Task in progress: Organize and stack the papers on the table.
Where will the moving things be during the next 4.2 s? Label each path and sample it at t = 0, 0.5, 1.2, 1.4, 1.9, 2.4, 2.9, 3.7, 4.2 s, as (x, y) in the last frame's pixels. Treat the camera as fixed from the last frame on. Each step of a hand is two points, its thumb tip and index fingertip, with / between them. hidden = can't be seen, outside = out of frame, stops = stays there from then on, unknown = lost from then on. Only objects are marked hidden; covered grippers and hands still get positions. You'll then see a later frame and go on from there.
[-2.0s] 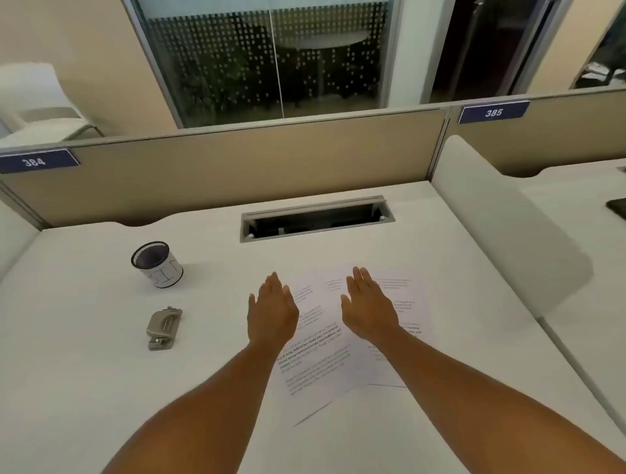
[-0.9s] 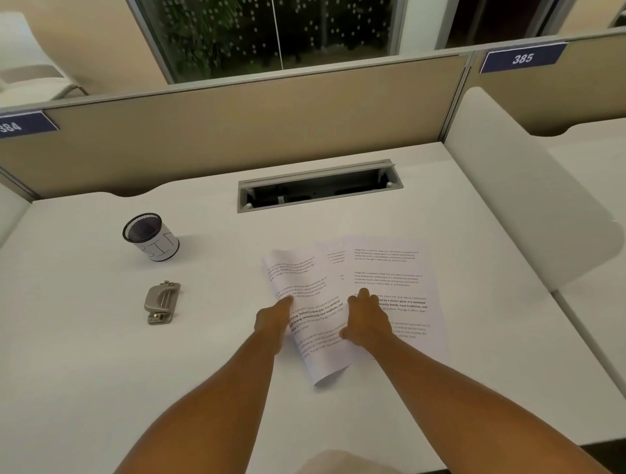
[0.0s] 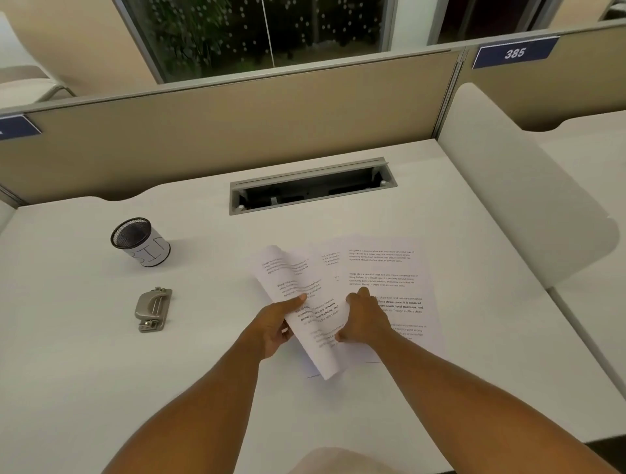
printed paper sheets: (309, 308) (321, 290) (358, 281) (372, 291) (383, 295) (384, 295) (381, 293) (375, 265) (353, 280)
left hand: (307, 299)/(303, 299) (318, 276)/(322, 271) (334, 270)/(333, 266) (342, 280)/(339, 276) (353, 283)/(347, 283) (360, 283)/(342, 284) (367, 281)/(346, 283) (356, 255)/(357, 252) (324, 268)/(320, 271)
right hand: (336, 337)/(351, 302) (336, 268)/(347, 286) (394, 270)/(399, 273) (409, 278)/(415, 279) (421, 290)/(430, 287) (415, 298)/(429, 289) (408, 297)/(427, 288) (401, 263)/(413, 268) (390, 272)/(389, 269)

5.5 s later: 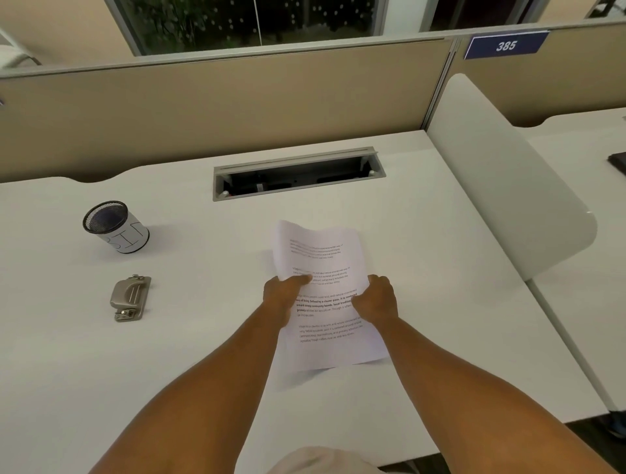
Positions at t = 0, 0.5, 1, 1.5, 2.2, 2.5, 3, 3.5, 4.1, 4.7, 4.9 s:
printed paper sheets: (325, 295) (324, 281) (320, 249) (316, 242) (313, 221) (312, 217) (311, 220) (310, 223) (332, 187) (311, 194) (304, 220)
left hand: (312, 280)/(305, 278) (293, 262)/(295, 255) (293, 225)/(301, 219) (278, 229)/(279, 220) (281, 222)/(276, 207) (279, 215)/(277, 203) (279, 222)/(276, 209) (277, 232)/(275, 221) (263, 225)/(251, 224) (273, 229)/(267, 217) (263, 229)/(261, 221)
right hand: (359, 298)/(367, 284) (351, 283)/(361, 279) (346, 247)/(337, 250) (345, 248)/(352, 235) (340, 225)/(352, 208) (342, 220)/(350, 205) (344, 228)/(352, 212) (347, 233)/(350, 220) (354, 222)/(360, 207) (335, 232)/(341, 212) (349, 233)/(360, 220)

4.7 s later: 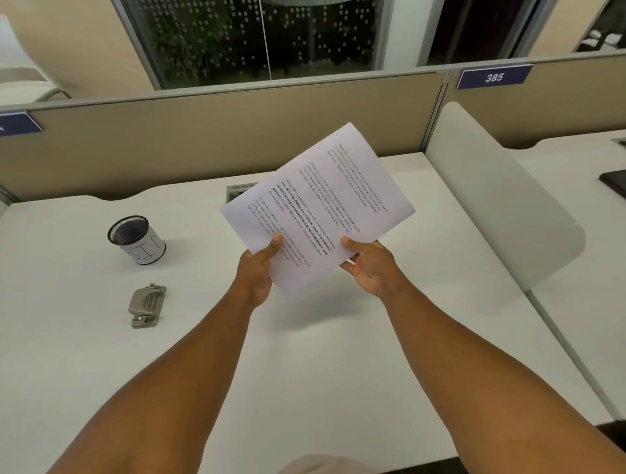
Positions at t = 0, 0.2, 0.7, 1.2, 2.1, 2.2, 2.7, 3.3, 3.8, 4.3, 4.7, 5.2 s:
printed paper sheets: (318, 207) (311, 231) (297, 239) (303, 256) (315, 254) (315, 253) (313, 251) (312, 253) (313, 228) (298, 220) (296, 223) (311, 229)
left hand: (283, 238)/(277, 228) (274, 239)/(272, 232) (255, 249)/(251, 245) (261, 259)/(257, 255) (267, 260)/(263, 251) (267, 258)/(263, 249) (266, 255)/(260, 245) (257, 249)/(253, 244) (261, 238)/(253, 235) (277, 234)/(271, 222) (273, 230)/(272, 218) (284, 234)/(283, 225)
right hand: (340, 241)/(345, 224) (353, 243)/(363, 232) (357, 257)/(365, 245) (353, 256)/(360, 250) (359, 255)/(366, 244) (359, 254)/(366, 243) (359, 251)/(365, 239) (362, 247)/(364, 241) (360, 244)/(364, 237) (342, 255)/(346, 241) (354, 256)/(362, 246) (343, 250)/(344, 236)

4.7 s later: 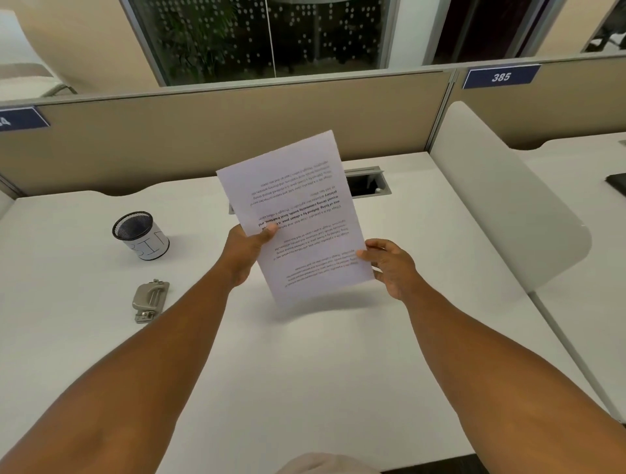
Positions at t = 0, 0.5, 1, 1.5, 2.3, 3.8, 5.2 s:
printed paper sheets: (300, 221) (315, 228) (320, 233) (319, 232) (336, 205) (310, 240) (314, 259)
left hand: (277, 227)/(276, 215) (287, 232)/(287, 223) (289, 235)/(289, 228) (286, 233)/(287, 225) (281, 245)/(262, 237) (257, 246)/(255, 236) (266, 261)/(263, 250)
right hand: (358, 255)/(365, 245) (346, 249)/(348, 235) (348, 248)/(352, 236) (348, 245)/(351, 233) (353, 235)/(358, 221) (362, 269)/(366, 255) (369, 264)/(373, 254)

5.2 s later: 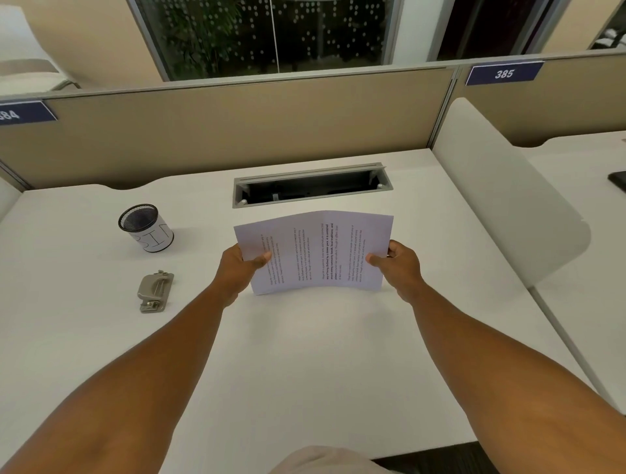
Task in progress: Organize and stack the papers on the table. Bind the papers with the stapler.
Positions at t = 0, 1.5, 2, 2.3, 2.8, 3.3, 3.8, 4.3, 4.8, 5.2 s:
printed paper sheets: (316, 251) (320, 224) (302, 220) (296, 225) (310, 253) (315, 251) (293, 256) (281, 262) (283, 259) (292, 252)
metal hole punch: (155, 291) (155, 291) (155, 291) (155, 291) (155, 291) (155, 291) (155, 270) (157, 288) (164, 286) (200, 267)
left hand: (269, 253)/(266, 242) (269, 227)/(255, 226) (283, 226)/(276, 219) (278, 228)/(273, 219) (288, 244)/(288, 239) (234, 248)/(237, 248) (163, 270)/(154, 272) (142, 286)/(145, 302) (150, 276)/(155, 296) (193, 263)/(195, 268)
right hand: (370, 256)/(374, 247) (366, 245)/(369, 238) (338, 260)/(340, 247) (346, 258)/(348, 249) (340, 251)/(341, 247) (340, 248)/(341, 243) (318, 251)/(318, 245) (304, 256)/(305, 251) (306, 253)/(307, 248) (315, 248)/(315, 242)

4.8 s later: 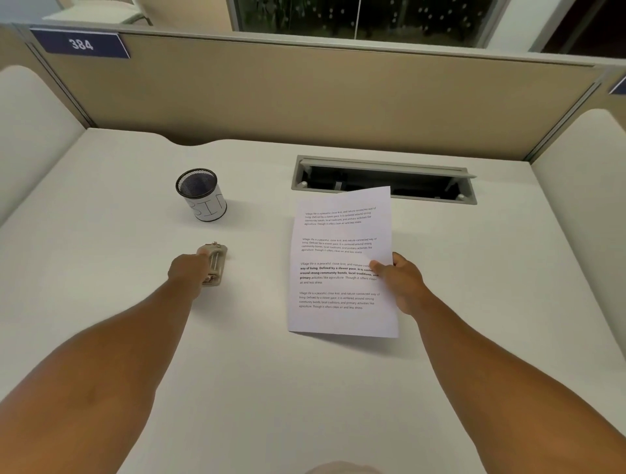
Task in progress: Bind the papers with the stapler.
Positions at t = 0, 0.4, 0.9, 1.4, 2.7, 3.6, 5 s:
printed paper sheets: (342, 263) (355, 258) (372, 255) (386, 253) (380, 242) (380, 259) (375, 282)
metal hole punch: (212, 264) (254, 254) (307, 247) (321, 244) (331, 241) (330, 252) (328, 277)
left hand: (199, 249)/(201, 270) (245, 246)/(247, 252) (296, 237)/(298, 243) (308, 231)/(311, 239) (324, 226)/(319, 235) (322, 237)/(319, 245) (322, 266)/(317, 272)
right hand: (371, 263)/(372, 258) (382, 260)/(383, 254) (400, 261)/(401, 253) (417, 259)/(419, 251) (416, 245)/(415, 239) (411, 265)/(413, 256) (403, 286)/(403, 277)

